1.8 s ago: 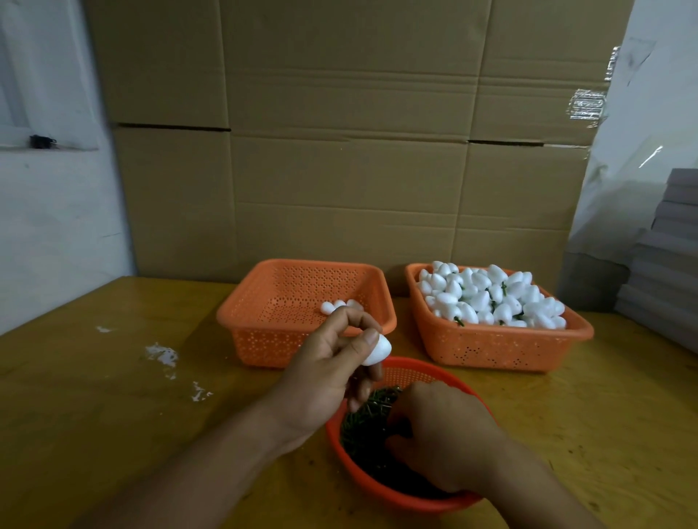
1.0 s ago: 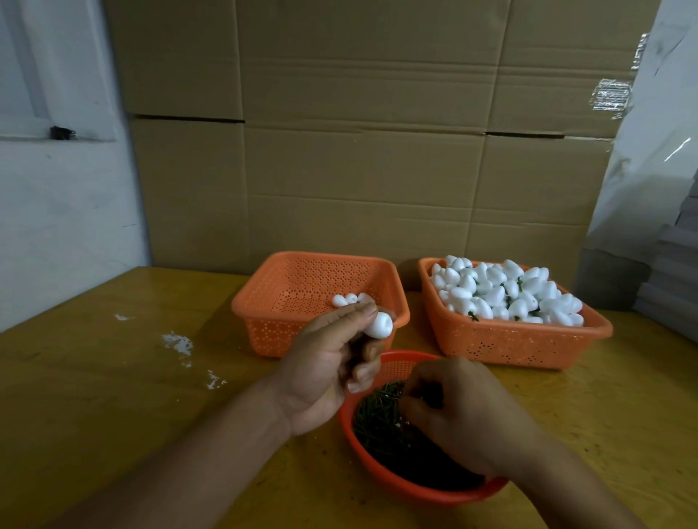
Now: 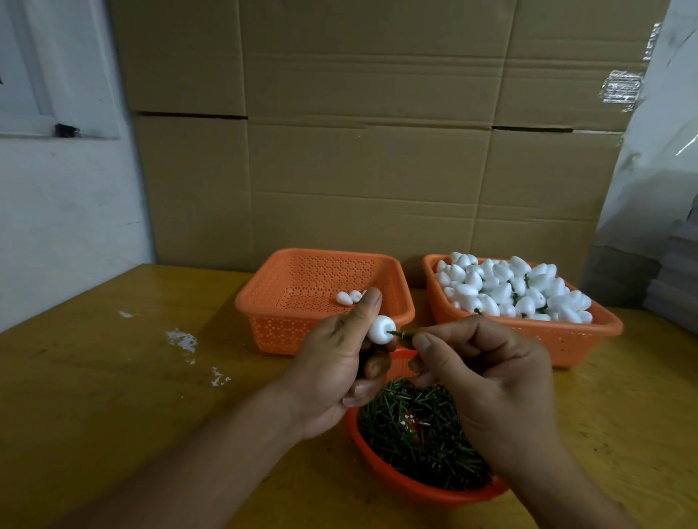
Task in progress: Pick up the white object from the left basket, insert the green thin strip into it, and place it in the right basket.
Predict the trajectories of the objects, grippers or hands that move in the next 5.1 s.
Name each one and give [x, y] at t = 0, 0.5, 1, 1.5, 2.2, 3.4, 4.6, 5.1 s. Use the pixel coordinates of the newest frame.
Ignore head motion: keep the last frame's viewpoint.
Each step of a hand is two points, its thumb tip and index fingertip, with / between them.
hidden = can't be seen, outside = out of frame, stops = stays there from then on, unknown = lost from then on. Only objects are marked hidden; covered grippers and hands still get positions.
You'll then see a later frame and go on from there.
white foam bud: [382, 329] [385, 334] [395, 343] [404, 323] [406, 321] hidden hidden hidden
thin green stem: [400, 334] [398, 341] [404, 349] hidden hidden hidden hidden hidden
left hand: [379, 292]/[389, 348] [387, 296]/[395, 353] [408, 322]/[392, 352] [410, 330]/[416, 340] [403, 315]/[414, 332] [387, 317]/[405, 342] [360, 285]/[359, 309] [350, 288]/[355, 270]
right hand: [422, 346]/[417, 342] [406, 354]/[405, 353] [400, 358]/[400, 362] [412, 345]/[410, 354] [414, 341]/[414, 350] [528, 293]/[524, 306] [460, 351]/[428, 352] [441, 368]/[417, 363]

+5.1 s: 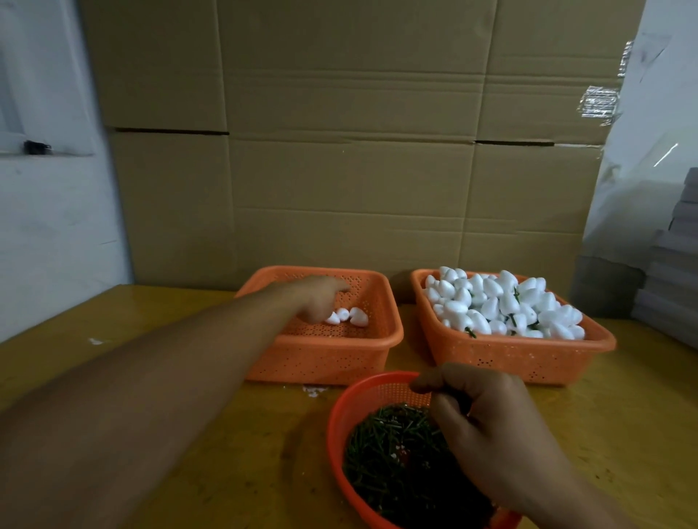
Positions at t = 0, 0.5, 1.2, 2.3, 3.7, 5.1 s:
white foam bud: [333, 319] [335, 326] [360, 297] hidden hidden hidden
thin green stem: hidden hidden hidden hidden [397, 394] [392, 379]
left hand: [336, 307]/[342, 287] [349, 324]/[350, 322] [362, 300]/[372, 295] [395, 380]/[411, 337] [370, 328]/[395, 365] [376, 332]/[384, 373]
right hand: [432, 397]/[406, 392] [425, 406]/[399, 390] [417, 411]/[393, 401] [388, 449]/[377, 427] [403, 401]/[397, 409] [395, 394]/[397, 390]

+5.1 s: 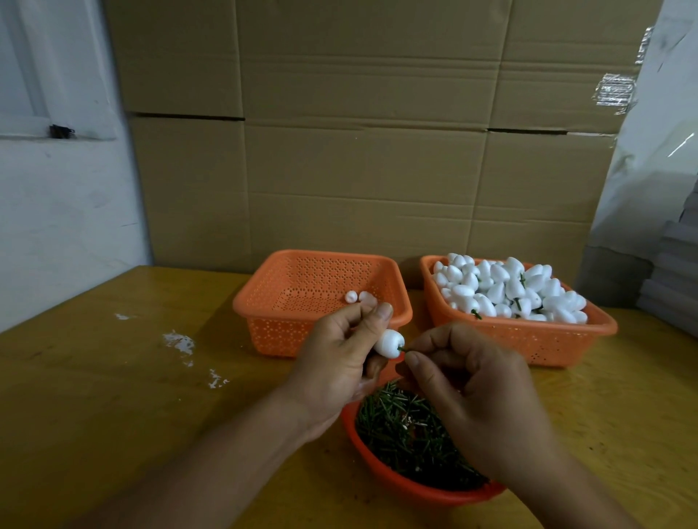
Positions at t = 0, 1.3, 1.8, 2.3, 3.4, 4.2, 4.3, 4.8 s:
white foam bud: [389, 344] [401, 326] [469, 294] hidden hidden hidden hidden hidden
left hand: [388, 308]/[395, 345] [407, 329]/[408, 334] [394, 320]/[411, 320] [395, 332]/[408, 340] [341, 266]/[356, 263] [357, 299]/[361, 286] [356, 301]/[359, 296] [358, 300]/[363, 296]
right hand: [405, 363]/[408, 359] [407, 351]/[410, 355] [475, 319]/[469, 323] [508, 301]/[505, 313] [472, 328]/[455, 321] [454, 350]/[441, 344] [452, 350]/[439, 342] [447, 348]/[438, 342]

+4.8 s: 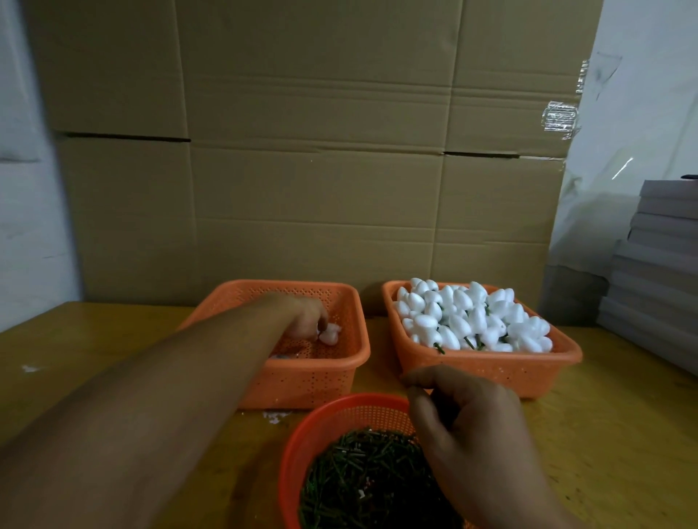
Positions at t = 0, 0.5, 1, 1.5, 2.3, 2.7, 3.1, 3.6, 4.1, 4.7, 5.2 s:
white foam bud: [307, 331] [311, 329] [316, 327] [332, 321] [305, 316] [290, 359] [263, 391] [288, 421] [290, 452] [298, 446] [306, 442]
left hand: [316, 333]/[323, 327] [319, 336]/[323, 333] [310, 331]/[324, 322] [339, 327]/[335, 314] [329, 304]/[330, 299] [326, 338]/[339, 338] [325, 368]/[336, 346] [349, 393]/[360, 359] [346, 375]/[364, 373] [347, 401]/[364, 361] [349, 416]/[351, 383]
right hand: [404, 396]/[393, 390] [404, 398]/[391, 391] [403, 398]/[390, 388] [404, 397]/[388, 388] [402, 397]/[388, 390] [400, 400]/[385, 393] [398, 403]/[384, 394] [398, 401]/[384, 394] [399, 401]/[385, 392] [372, 455]/[352, 434] [353, 526]/[374, 475]

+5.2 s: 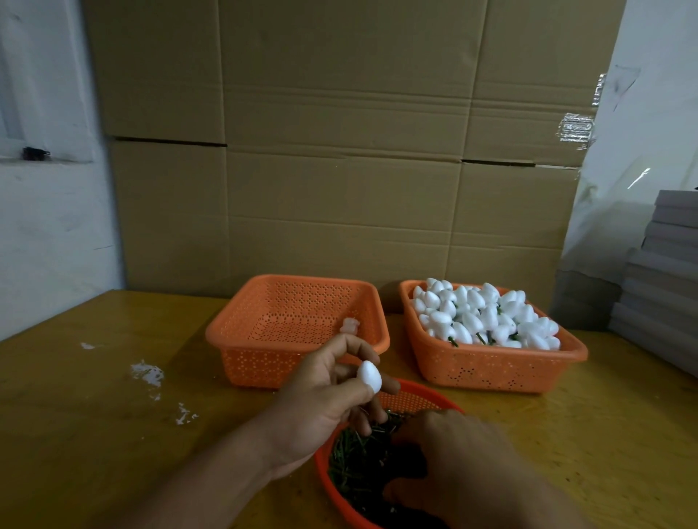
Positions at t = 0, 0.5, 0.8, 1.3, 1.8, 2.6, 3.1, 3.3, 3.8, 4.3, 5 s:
white foam bud: [370, 377] [371, 379] [373, 379] [376, 376] [380, 379] [372, 365] [371, 363] [370, 363] [372, 365] [373, 367] [378, 370]
thin green stem: hidden hidden hidden hidden hidden [399, 377] [401, 364] [398, 362] [391, 366] [388, 369] [390, 372]
left hand: [375, 391]/[376, 365] [379, 395]/[370, 365] [383, 391]/[371, 365] [385, 383]/[370, 364] [391, 376]/[374, 375] [370, 339]/[376, 371] [368, 337]/[377, 372] [368, 339]/[376, 373] [368, 340]/[379, 372] [369, 342]/[379, 375] [379, 349]/[380, 379]
right hand: [377, 484]/[394, 447] [384, 475]/[386, 449] [384, 470]/[380, 453] [385, 444]/[385, 446] [387, 409]/[375, 415] [407, 380]/[414, 366] [416, 372]/[416, 355] [420, 373]/[418, 354] [413, 375]/[413, 352] [396, 379]/[400, 365] [392, 383]/[395, 369]

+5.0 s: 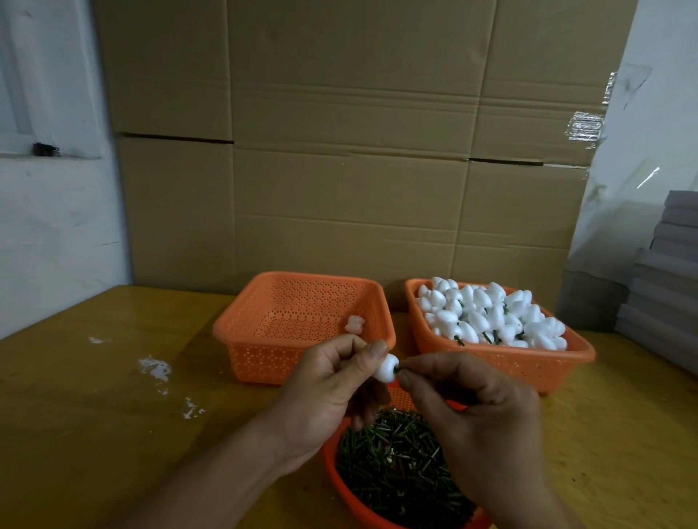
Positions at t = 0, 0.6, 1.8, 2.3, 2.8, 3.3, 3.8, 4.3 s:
white foam bud: [386, 368] [390, 353] [389, 348] [389, 349] [387, 349] [388, 349] [396, 355] [431, 336]
left hand: [388, 346]/[388, 376] [397, 362]/[393, 352] [397, 358]/[398, 363] [395, 359]/[396, 367] [397, 362]/[392, 368] [400, 361]/[398, 368] [367, 327]/[388, 352] [373, 342]/[388, 369]
right hand: [400, 381]/[404, 366] [398, 380]/[395, 373] [394, 376]/[384, 383] [393, 380]/[381, 384] [391, 380]/[379, 383] [391, 381]/[382, 385] [395, 382]/[398, 391] [431, 362]/[433, 370]

